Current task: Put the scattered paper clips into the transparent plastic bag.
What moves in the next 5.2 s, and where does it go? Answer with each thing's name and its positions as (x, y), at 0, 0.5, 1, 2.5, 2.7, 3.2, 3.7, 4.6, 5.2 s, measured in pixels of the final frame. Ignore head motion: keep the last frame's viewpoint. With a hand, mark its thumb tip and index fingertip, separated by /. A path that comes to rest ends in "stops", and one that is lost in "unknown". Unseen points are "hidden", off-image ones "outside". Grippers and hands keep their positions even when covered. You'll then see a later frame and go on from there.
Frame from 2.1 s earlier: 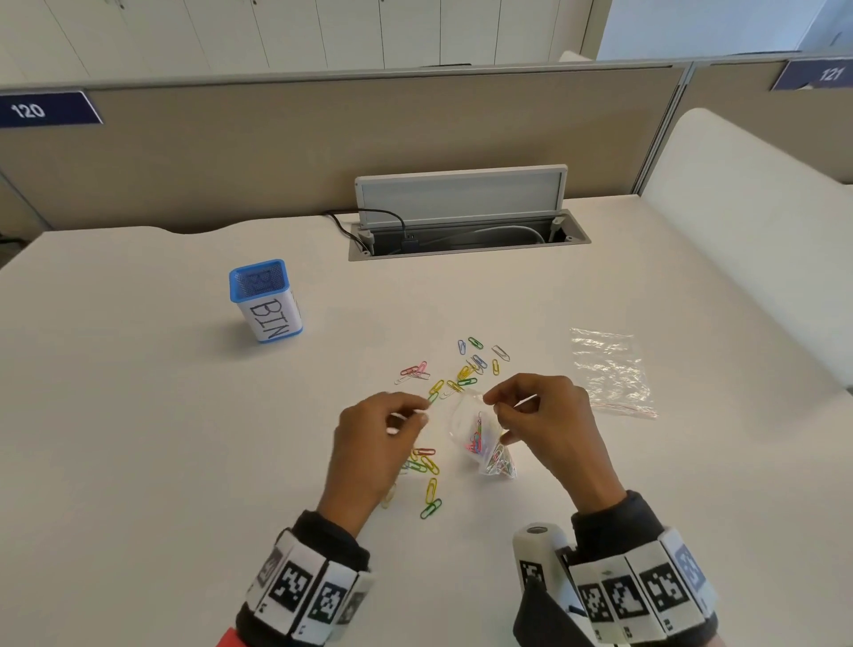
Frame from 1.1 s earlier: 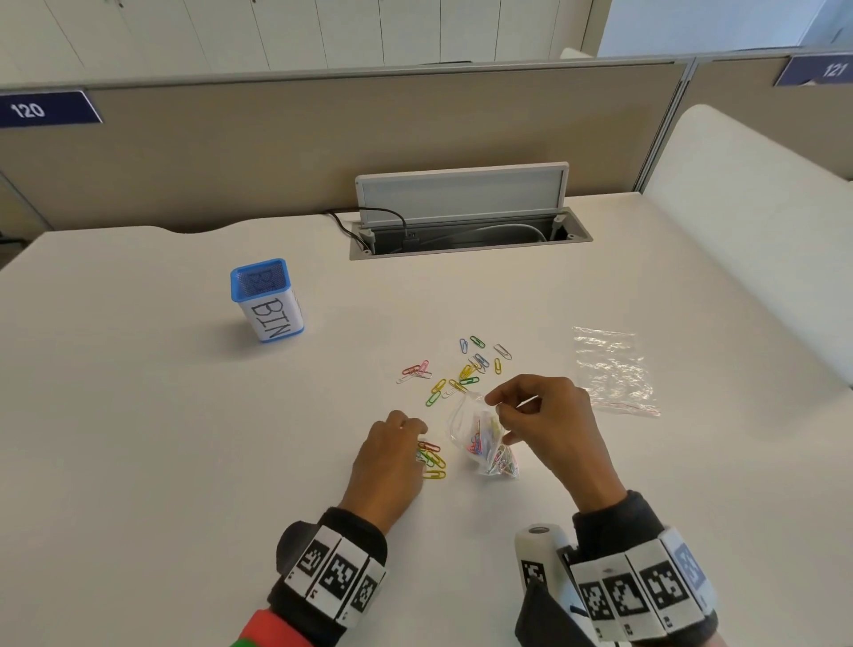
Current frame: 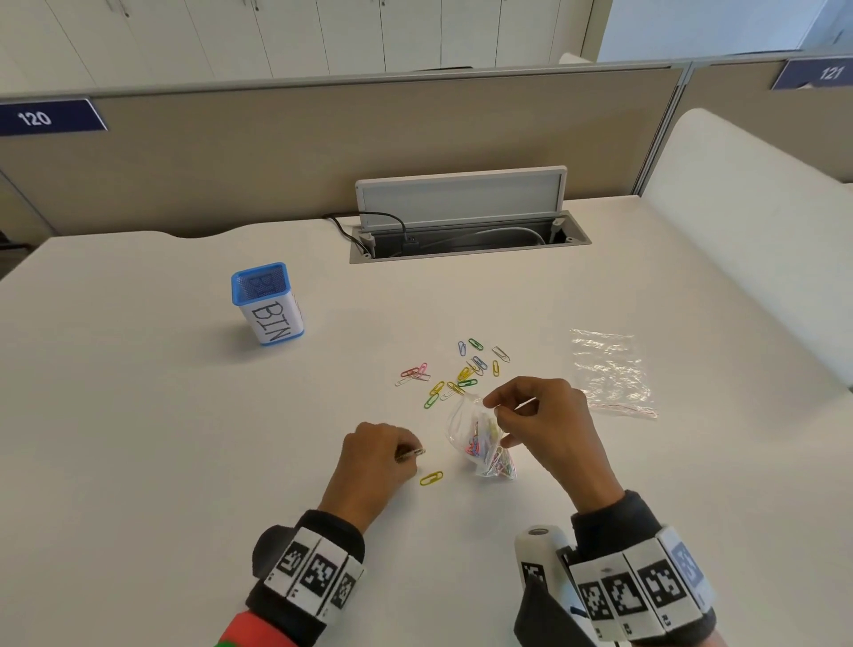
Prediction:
clear plastic bag with paper clips: (481, 439) (497, 455) (488, 441) (483, 442) (482, 442) (486, 454) (448, 442) (367, 448) (367, 451)
small bunch of colored paper clips: (417, 454) (489, 429) hidden hidden hidden hidden hidden hidden hidden
few blue, green and yellow paper clips: hidden (385, 471) (385, 471) (429, 462) (426, 466) (455, 433) hidden hidden hidden
large bunch of colored paper clips: (465, 370) (465, 370) (465, 370) (465, 370) (465, 370) (465, 370) (465, 370) (441, 382) (449, 417)
left hand: (418, 447)/(424, 437) (490, 429)/(492, 409) (396, 454)/(393, 423) (428, 465)/(417, 459) (430, 471)/(421, 467) (470, 430)/(461, 422) (434, 417)/(431, 403) (352, 403)/(358, 387) (353, 405)/(357, 389)
right hand: (505, 411)/(488, 407) (504, 411)/(488, 406) (513, 410)/(495, 406) (502, 412)/(483, 408) (502, 413)/(484, 408) (489, 413)/(471, 407) (468, 400)/(448, 398) (449, 398)/(443, 370) (458, 425)/(450, 417)

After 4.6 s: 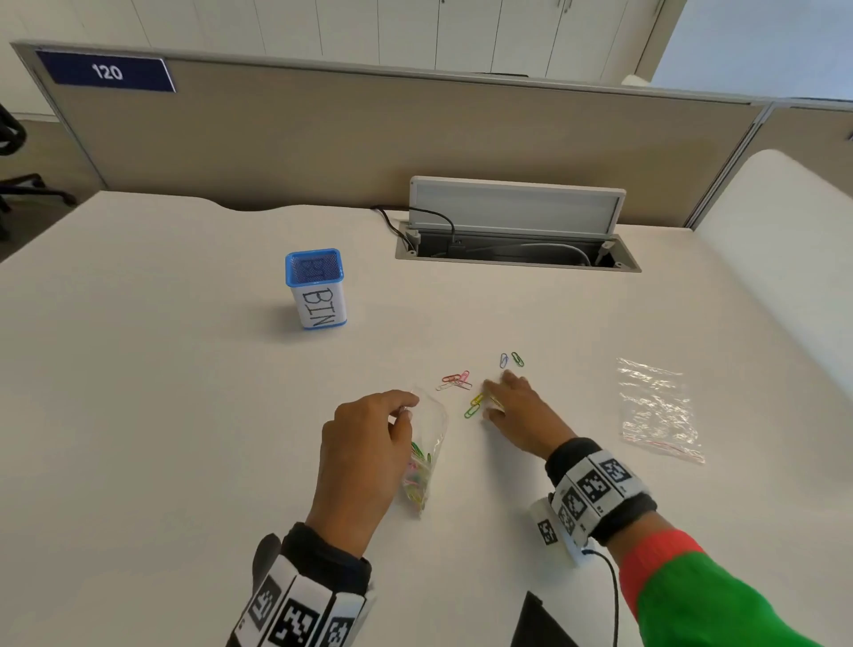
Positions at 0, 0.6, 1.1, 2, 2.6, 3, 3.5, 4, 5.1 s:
clear plastic bag with paper clips: (422, 454) (423, 457) (427, 457) (425, 455) (420, 454) (424, 454) (426, 458) (434, 475) (427, 463)
large bunch of colored paper clips: (482, 392) (489, 431) (465, 403) (482, 420) (473, 429) (463, 429) (482, 445) (439, 444) (502, 467)
left hand: (413, 405)/(417, 390) (415, 408)/(417, 392) (419, 412)/(420, 393) (409, 414)/(416, 395) (401, 413)/(408, 393) (407, 413)/(412, 394) (411, 415)/(413, 397) (426, 418)/(423, 399) (410, 420)/(413, 403)
right hand: (491, 410)/(486, 381) (500, 440)/(492, 430) (463, 397)/(464, 383) (482, 380)/(484, 361) (483, 421)/(465, 402) (480, 447)/(461, 434) (494, 436)/(486, 430) (441, 432)/(434, 417) (498, 491)/(503, 453)

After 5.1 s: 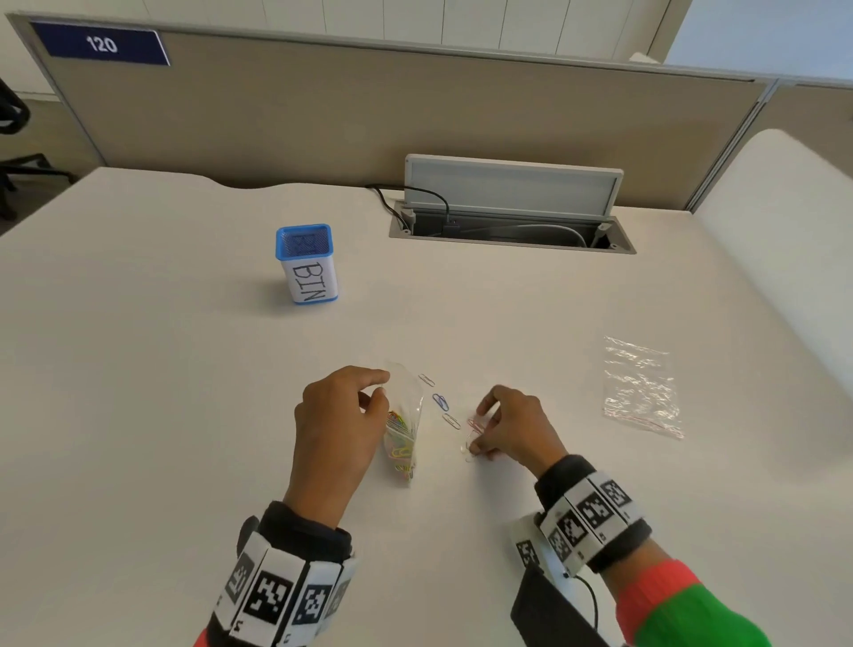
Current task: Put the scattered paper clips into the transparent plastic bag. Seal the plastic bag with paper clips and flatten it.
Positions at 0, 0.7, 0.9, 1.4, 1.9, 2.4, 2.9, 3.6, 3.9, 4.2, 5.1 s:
clear plastic bag with paper clips: (403, 426) (392, 424) (396, 424) (396, 426) (393, 433) (392, 426) (400, 430) (401, 438) (401, 435) (430, 435) (457, 457)
large bunch of colored paper clips: (473, 430) (445, 420) (438, 417) (444, 416) (363, 406) hidden hidden hidden hidden hidden hidden
left hand: (387, 384)/(391, 370) (371, 385)/(379, 370) (378, 384)/(383, 369) (378, 386)/(383, 370) (376, 388)/(374, 368) (369, 389)/(376, 373) (379, 389)/(384, 371) (373, 386)/(375, 376) (369, 386)/(376, 375) (388, 413)/(393, 407) (420, 421)/(418, 397)
right hand: (477, 459)/(483, 424) (459, 427)/(422, 390) (457, 428)/(450, 429) (468, 421)/(460, 417) (396, 397)/(381, 388) (446, 428)/(448, 405) (459, 444)/(450, 422) (399, 384)/(395, 374) (408, 445)/(412, 426) (474, 418)/(457, 414) (503, 426)/(505, 404)

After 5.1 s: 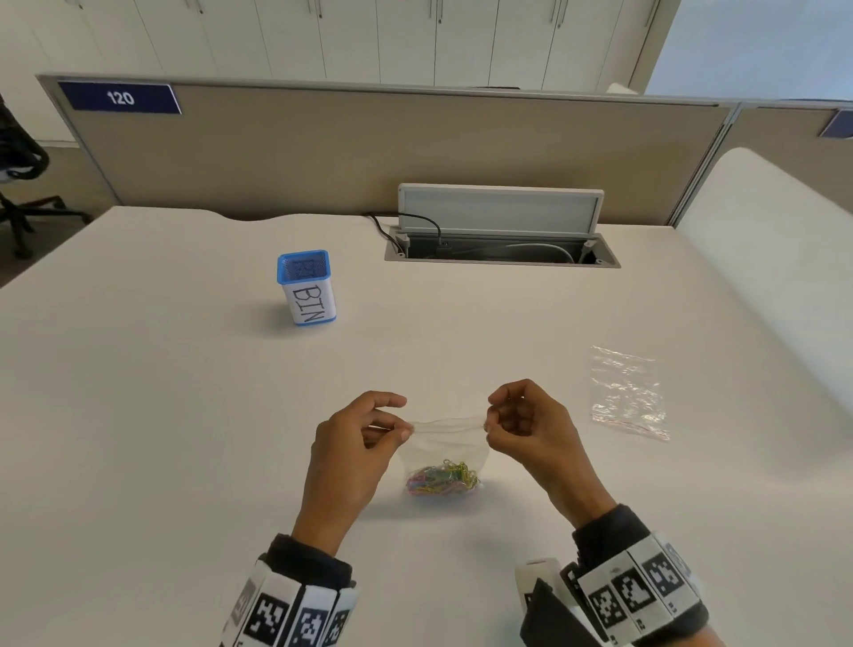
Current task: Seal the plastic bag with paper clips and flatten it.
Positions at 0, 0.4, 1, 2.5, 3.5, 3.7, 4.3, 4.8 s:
left hand: (410, 426)/(407, 403) (409, 429)/(409, 406) (410, 429)/(410, 407) (407, 428)/(409, 404) (408, 424)/(408, 418) (409, 426)/(409, 422) (416, 427)/(417, 423) (418, 429)/(417, 426)
right hand: (488, 429)/(489, 407) (482, 428)/(481, 404) (477, 427)/(474, 399) (453, 431)/(446, 403) (440, 430)/(440, 403) (437, 431)/(434, 398) (433, 432)/(434, 399) (423, 436)/(424, 400)

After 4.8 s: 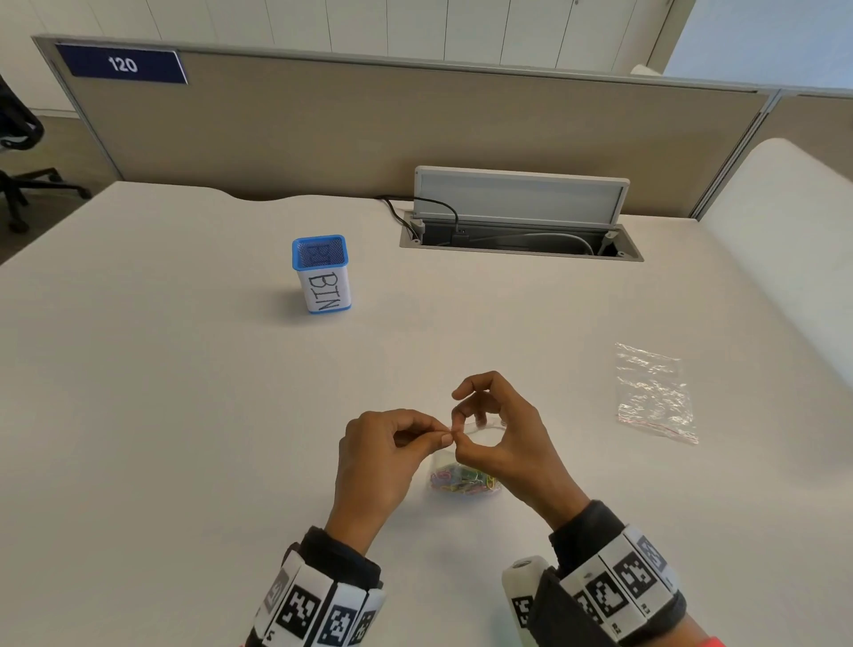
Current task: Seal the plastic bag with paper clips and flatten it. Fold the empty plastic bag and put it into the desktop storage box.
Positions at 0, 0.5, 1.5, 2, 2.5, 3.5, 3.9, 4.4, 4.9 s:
clear plastic bag with paper clips: (462, 467) (463, 464) (459, 455) (452, 451) (437, 396) (478, 392) (479, 358) (481, 303) (481, 295)
left hand: (450, 431)/(448, 427) (445, 430)/(442, 429) (436, 427)/(431, 427) (422, 418)/(428, 413) (400, 425)/(391, 413) (460, 397)/(439, 363) (456, 409)/(460, 357) (461, 342)/(463, 303) (461, 335)/(465, 295)
right hand: (455, 439)/(457, 401) (464, 433)/(464, 402) (499, 420)/(500, 391) (466, 451)/(472, 426) (450, 398)/(464, 399) (497, 412)/(502, 370) (463, 412)/(462, 366) (465, 347)/(464, 308) (467, 336)/(466, 299)

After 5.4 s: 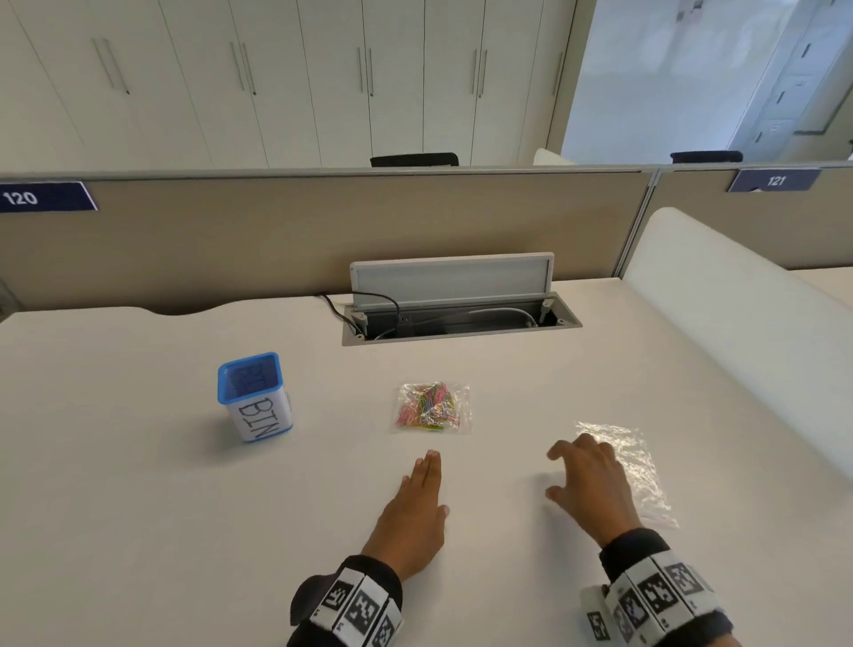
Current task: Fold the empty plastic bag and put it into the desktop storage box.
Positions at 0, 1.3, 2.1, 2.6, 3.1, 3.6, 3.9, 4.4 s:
empty clear plastic bag: (634, 470) (480, 601) (482, 608) (478, 601) (483, 607) (470, 581) (471, 586) (479, 587)
left hand: (446, 504)/(437, 451) (450, 566)/(459, 538) (442, 563)/(460, 551) (445, 569)/(439, 531) (428, 561)/(447, 543) (437, 564)/(437, 531) (429, 554)/(437, 532) (435, 555)/(447, 543)
right hand: (551, 482)/(550, 448) (518, 545)/(521, 516) (525, 549)/(506, 550) (505, 551)/(494, 530) (507, 542)/(493, 540) (492, 549)/(484, 522) (493, 542)/(483, 532) (500, 542)/(482, 540)

